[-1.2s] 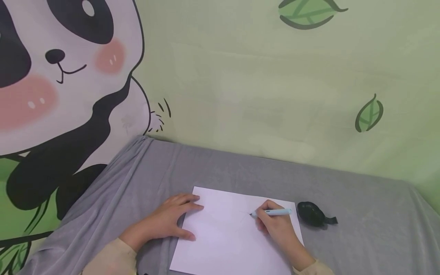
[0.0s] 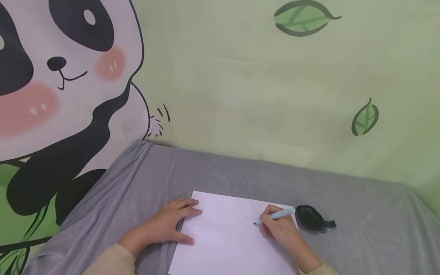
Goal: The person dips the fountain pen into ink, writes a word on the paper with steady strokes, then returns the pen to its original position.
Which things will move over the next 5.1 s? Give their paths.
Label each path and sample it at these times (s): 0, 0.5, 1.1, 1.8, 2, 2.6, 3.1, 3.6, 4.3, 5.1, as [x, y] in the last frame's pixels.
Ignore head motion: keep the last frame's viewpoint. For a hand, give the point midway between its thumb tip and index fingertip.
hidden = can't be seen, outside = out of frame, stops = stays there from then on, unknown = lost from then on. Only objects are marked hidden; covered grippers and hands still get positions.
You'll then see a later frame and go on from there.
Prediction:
light blue pen: [275, 216] [277, 216] [278, 215] [279, 215] [280, 215] [282, 211] [282, 211] [282, 212] [293, 204] [306, 200]
right hand: [256, 212] [258, 213] [259, 212] [260, 213] [261, 212] [262, 209] [261, 207] [262, 206] [269, 196] [286, 189]

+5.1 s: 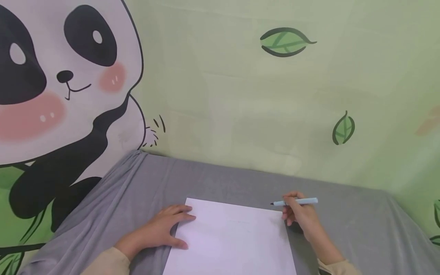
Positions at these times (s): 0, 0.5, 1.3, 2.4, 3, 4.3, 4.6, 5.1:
light blue pen: [294, 202] [303, 203] [316, 210] [323, 223] [326, 234] [321, 243] stops
right hand: [276, 193] [283, 192] [303, 199] [313, 214] [316, 222] [313, 237] stops

